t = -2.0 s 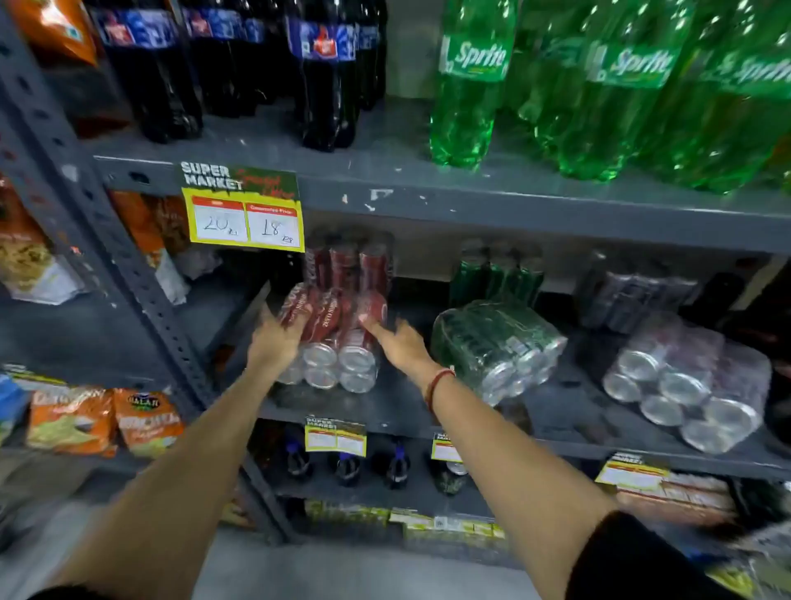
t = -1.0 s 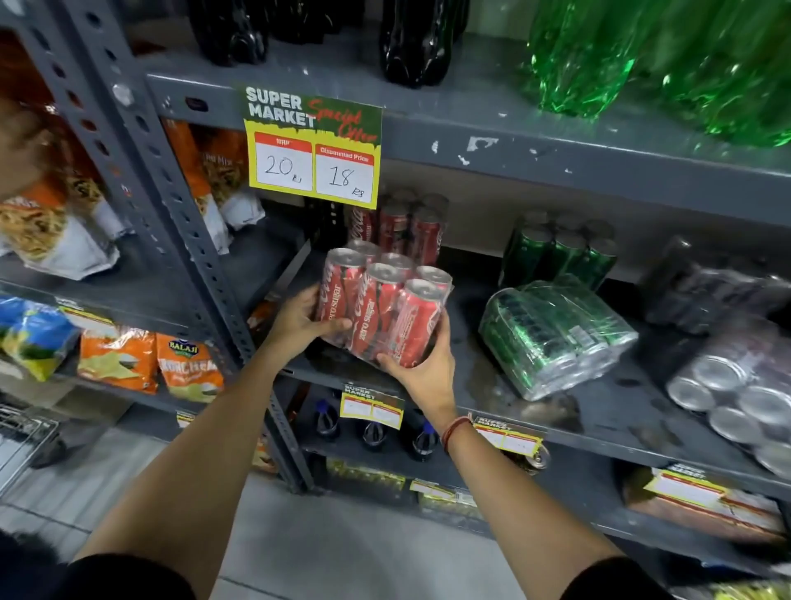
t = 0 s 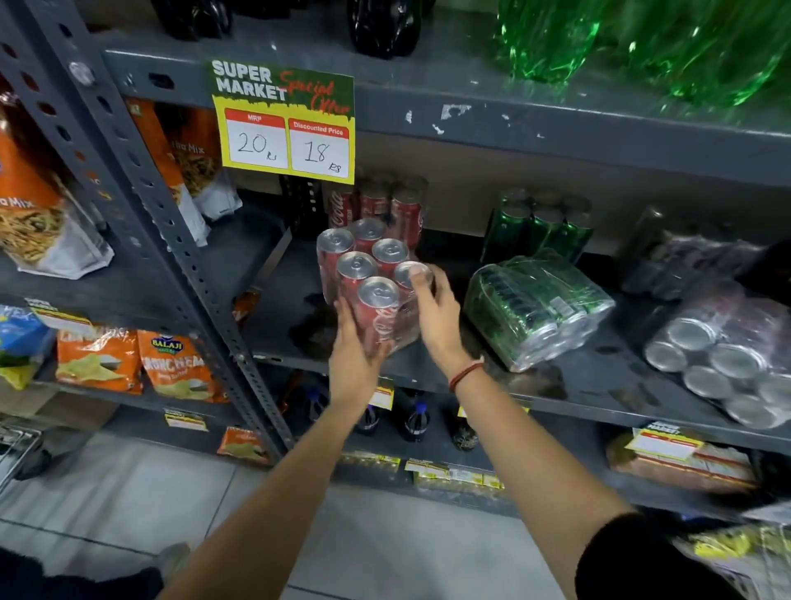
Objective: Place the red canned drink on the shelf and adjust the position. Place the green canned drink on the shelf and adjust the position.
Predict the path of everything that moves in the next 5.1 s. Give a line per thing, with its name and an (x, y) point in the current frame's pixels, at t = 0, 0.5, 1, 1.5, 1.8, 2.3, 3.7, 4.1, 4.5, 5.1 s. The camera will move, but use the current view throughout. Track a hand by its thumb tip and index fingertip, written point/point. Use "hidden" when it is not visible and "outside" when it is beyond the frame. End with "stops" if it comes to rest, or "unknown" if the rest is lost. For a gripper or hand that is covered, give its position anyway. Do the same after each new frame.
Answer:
red Coca-Cola can six-pack: (371, 285) (383, 290) (380, 288) (357, 290) (359, 287) (352, 286) stops
left hand: (398, 341)/(344, 295) (334, 328)/(319, 295) (370, 347)/(325, 290) (324, 337)/(307, 302) (326, 335)/(302, 307) (501, 310)/(461, 305) (523, 333)/(491, 306) (586, 334)/(535, 320) (511, 279)/(534, 300) (576, 304)/(509, 316)
right hand: (413, 270)/(414, 267) (430, 299)/(443, 287) (399, 330)/(436, 289) (383, 342)/(413, 313) (387, 341)/(407, 315) (569, 276)/(596, 270) (637, 309)/(640, 299) (628, 262)/(602, 266) (599, 334)/(600, 326) (596, 265)/(601, 270)

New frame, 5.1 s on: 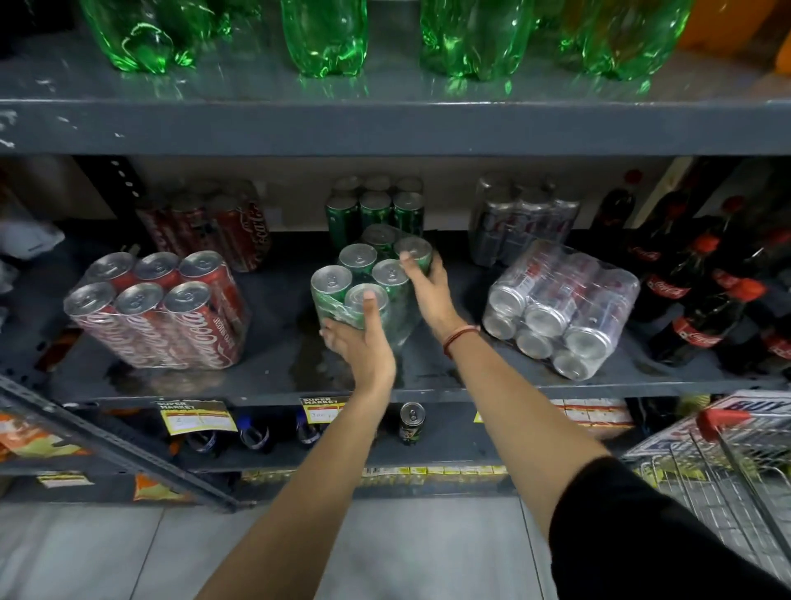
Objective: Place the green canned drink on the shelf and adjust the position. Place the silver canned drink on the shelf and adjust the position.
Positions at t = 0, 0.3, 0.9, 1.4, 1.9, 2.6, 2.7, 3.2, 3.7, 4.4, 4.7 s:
silver Diet Coke can six-pack: (560, 308) (560, 308) (560, 308) (559, 305) (548, 290) (553, 290) (555, 293) (545, 292) (533, 293) (548, 289) (550, 294)
left hand: (368, 293)/(325, 314) (322, 275)/(323, 284) (468, 230)/(432, 217) (570, 266)/(517, 278) (519, 317)/(487, 279) (569, 333)/(540, 301) (557, 321)/(531, 295) (491, 252)/(505, 270) (540, 365)/(495, 330) (514, 346)/(485, 302) (519, 357)/(493, 309)
right hand: (395, 248)/(425, 250) (391, 294)/(426, 285) (593, 262)/(610, 256) (591, 293)/(587, 315) (559, 321)/(619, 278) (636, 251)/(592, 259) (637, 261)/(601, 268) (563, 330)/(558, 321) (578, 340)/(580, 291) (560, 346)/(586, 313) (569, 355)/(591, 316)

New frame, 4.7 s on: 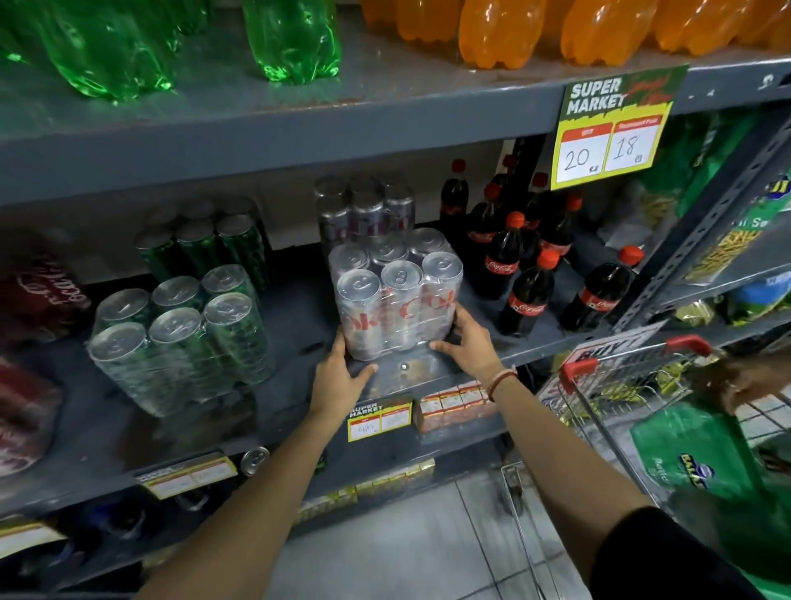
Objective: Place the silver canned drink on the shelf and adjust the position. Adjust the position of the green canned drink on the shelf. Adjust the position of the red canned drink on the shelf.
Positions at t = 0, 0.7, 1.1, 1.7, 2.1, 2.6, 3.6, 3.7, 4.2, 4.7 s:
red Coca-Cola can six-pack: (25, 414) (25, 414) (25, 414) (25, 414) (25, 414) (25, 414) (25, 414) (25, 414) (25, 414) (56, 377)
green can six-pack: (182, 339) (182, 339) (182, 339) (182, 339) (182, 339) (196, 341) (200, 380) stops
silver Diet Coke can six-pack: (395, 294) (411, 318) (415, 319) (424, 318) (438, 312) stops
left hand: (377, 364)/(345, 321) (387, 393)/(354, 350) (387, 395)/(352, 352) (380, 394)/(354, 355) (182, 405)/(173, 400) (181, 418)/(144, 376) (170, 459)/(142, 408) (170, 461)/(143, 408) outside outside
right hand: (429, 349)/(444, 306) (445, 375)/(454, 333) (445, 375)/(455, 334) (445, 377)/(459, 337) (316, 405)/(323, 398) (225, 389)/(267, 333) (248, 438)/(278, 377) (251, 437)/(279, 377) (139, 475)/(162, 445) outside/(23, 401)

